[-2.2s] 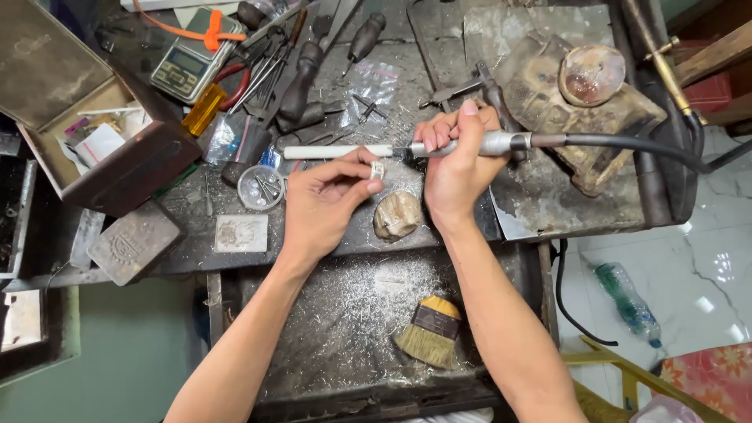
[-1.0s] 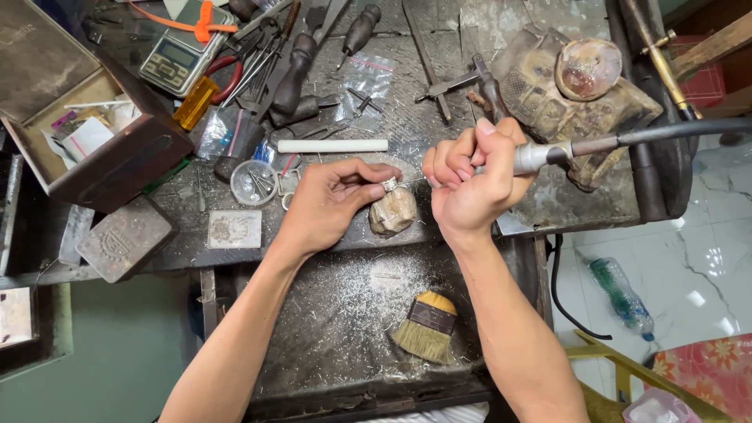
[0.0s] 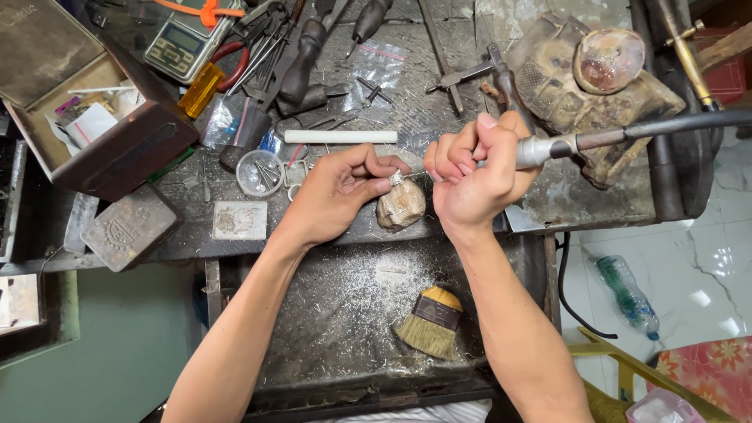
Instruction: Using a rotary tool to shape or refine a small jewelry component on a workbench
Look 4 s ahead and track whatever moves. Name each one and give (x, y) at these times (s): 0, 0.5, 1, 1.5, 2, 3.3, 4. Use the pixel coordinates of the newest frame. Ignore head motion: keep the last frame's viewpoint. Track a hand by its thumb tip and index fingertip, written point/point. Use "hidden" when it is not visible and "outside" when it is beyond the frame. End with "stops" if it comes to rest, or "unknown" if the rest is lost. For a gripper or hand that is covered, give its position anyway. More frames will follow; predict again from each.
silver rotary tool handpiece: (526, 153) (525, 153) (517, 153) (518, 149) (516, 149) (511, 153) (545, 146)
left hand: (393, 183)/(389, 180) (392, 183)/(388, 180) (392, 183)/(392, 181) (393, 182)/(395, 183) (392, 180)/(380, 186) (390, 181)/(374, 185) (396, 185)/(385, 180)
right hand: (481, 117)/(487, 155) (481, 118)/(487, 156) (469, 117)/(475, 157) (469, 115)/(475, 155) (469, 121)/(481, 154) (459, 124)/(472, 157) (500, 112)/(504, 147)

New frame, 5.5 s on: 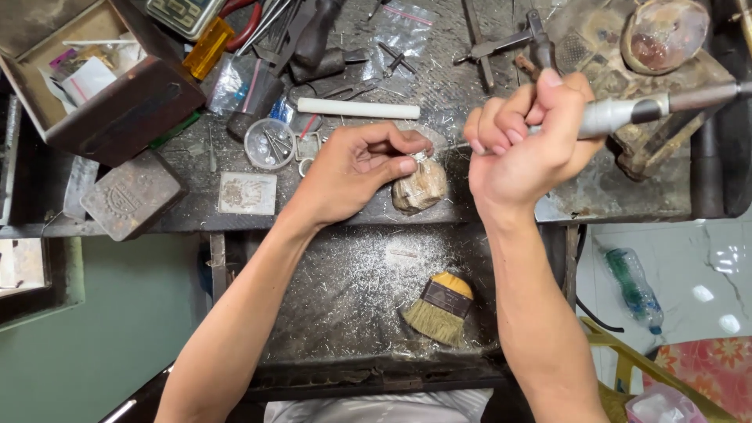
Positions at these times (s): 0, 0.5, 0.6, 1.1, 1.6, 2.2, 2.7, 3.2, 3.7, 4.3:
silver rotary tool handpiece: (590, 119) (566, 125) (565, 123) (547, 106) (549, 119) (546, 147) (549, 150) (574, 120) (544, 99) (575, 107)
left hand: (416, 167)/(413, 164) (417, 161)/(399, 166) (418, 163)/(399, 169) (418, 162)/(399, 168) (419, 161)/(402, 170) (420, 161)/(399, 167) (417, 165)/(398, 170) (414, 162)/(403, 163) stops
right hand: (542, 80)/(542, 124) (520, 89)/(529, 127) (517, 87)/(527, 128) (492, 78)/(506, 122) (495, 85)/(503, 130) (496, 106)/(505, 146) (497, 110)/(507, 151) (570, 60)/(542, 97) (523, 41)/(511, 95) (546, 59)/(537, 108)

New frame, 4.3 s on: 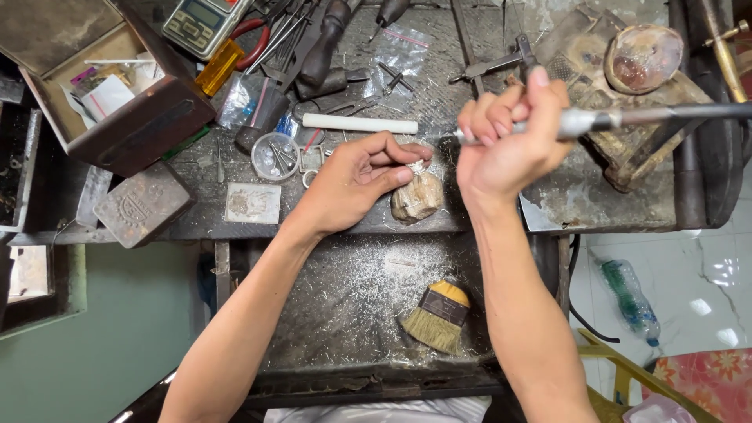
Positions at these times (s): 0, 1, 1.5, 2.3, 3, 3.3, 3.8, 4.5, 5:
silver rotary tool handpiece: (559, 125) (549, 144) (541, 153) (536, 163) (546, 122) (523, 112) (520, 107) (561, 148) (543, 156)
right hand: (532, 81)/(525, 125) (501, 114)/(508, 149) (491, 123)/(503, 156) (488, 119)/(490, 161) (509, 85)/(509, 123) (488, 75)/(491, 111) (489, 71)/(491, 107) (516, 115)/(524, 151) (496, 113)/(499, 156)

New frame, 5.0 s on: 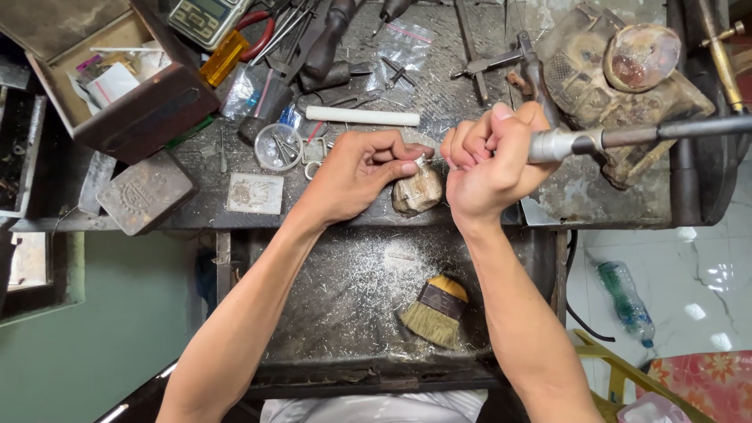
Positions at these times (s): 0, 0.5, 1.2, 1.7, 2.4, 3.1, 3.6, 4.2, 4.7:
silver rotary tool handpiece: (543, 147) (538, 152) (560, 133) (526, 108) (555, 124) (559, 137) (556, 137) (549, 137) (549, 136)
left hand: (418, 167)/(417, 168) (418, 166)/(414, 169) (420, 166)/(422, 158) (415, 172)/(411, 156) (414, 170)/(420, 157) (413, 165)/(411, 165) (413, 165)/(408, 164) (414, 165)/(414, 166) (413, 164)/(401, 166)
right hand: (498, 105)/(500, 147) (489, 113)/(495, 151) (524, 92)/(520, 131) (493, 73)/(494, 106) (526, 84)/(515, 118) (516, 100)/(515, 139) (513, 99)/(514, 139) (502, 99)/(501, 139) (501, 105)/(508, 141)

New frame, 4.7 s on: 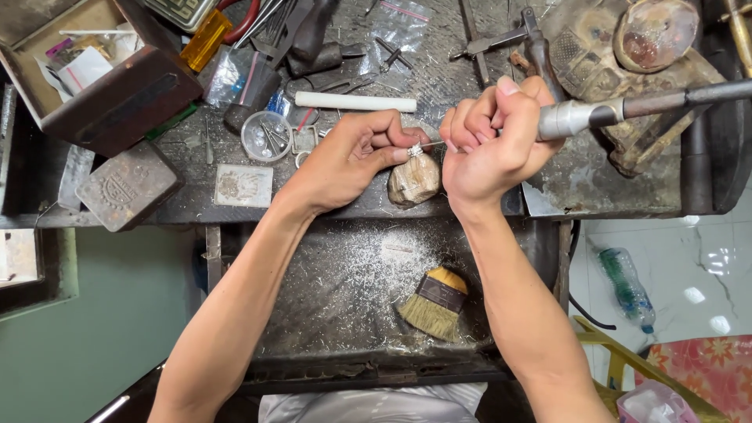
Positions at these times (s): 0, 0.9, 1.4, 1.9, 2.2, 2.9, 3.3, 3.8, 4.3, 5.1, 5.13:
silver rotary tool handpiece: (555, 121) (552, 123) (594, 127) (570, 113) (550, 83) (559, 94) (568, 126) (558, 127) (534, 140) (538, 132) (537, 132)
right hand: (503, 88)/(511, 127) (497, 91)/(510, 126) (548, 88)/(545, 125) (534, 68)/(528, 109) (514, 38)/(513, 79) (520, 55)/(518, 95) (517, 91)/(524, 130) (508, 92)/(516, 129) (482, 105)/(496, 135) stops

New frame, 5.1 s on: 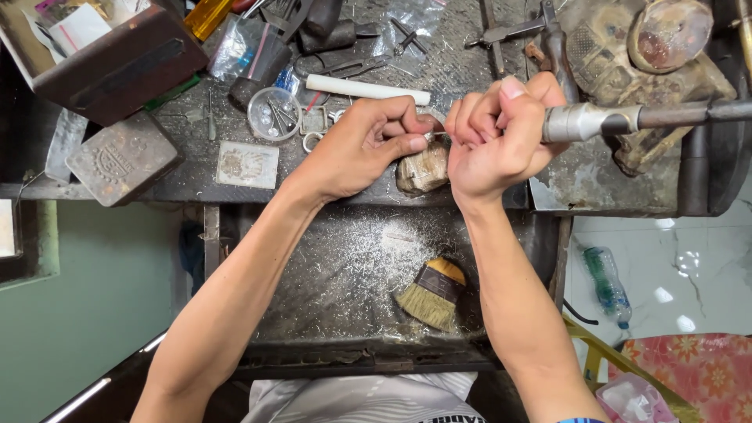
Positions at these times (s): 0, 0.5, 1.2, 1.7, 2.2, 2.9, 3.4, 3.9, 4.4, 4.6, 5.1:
silver rotary tool handpiece: (562, 125) (559, 123) (559, 131) (616, 133) (645, 129) (679, 130) (667, 127) (670, 126) (627, 112) (573, 94) (550, 92)
silver ring: (429, 137) (428, 139) (428, 138) (426, 136) (394, 131) stops
left hand: (428, 141)/(410, 147) (427, 142)/(411, 144) (430, 143)/(424, 144) (426, 150)/(426, 133) (396, 155)/(421, 122) outside/(378, 20) outside outside (388, 247)/(426, 242) (424, 257)/(425, 250) (377, 103)/(377, 96)
right hand: (505, 90)/(517, 120) (502, 90)/(516, 120) (506, 87)/(509, 127) (569, 85)/(562, 125) (600, 79)/(592, 119) (633, 78)/(617, 121) (623, 77)/(610, 117) (626, 75)/(607, 119) (589, 62)/(581, 102) (538, 44)/(532, 86) (520, 42)/(508, 84)

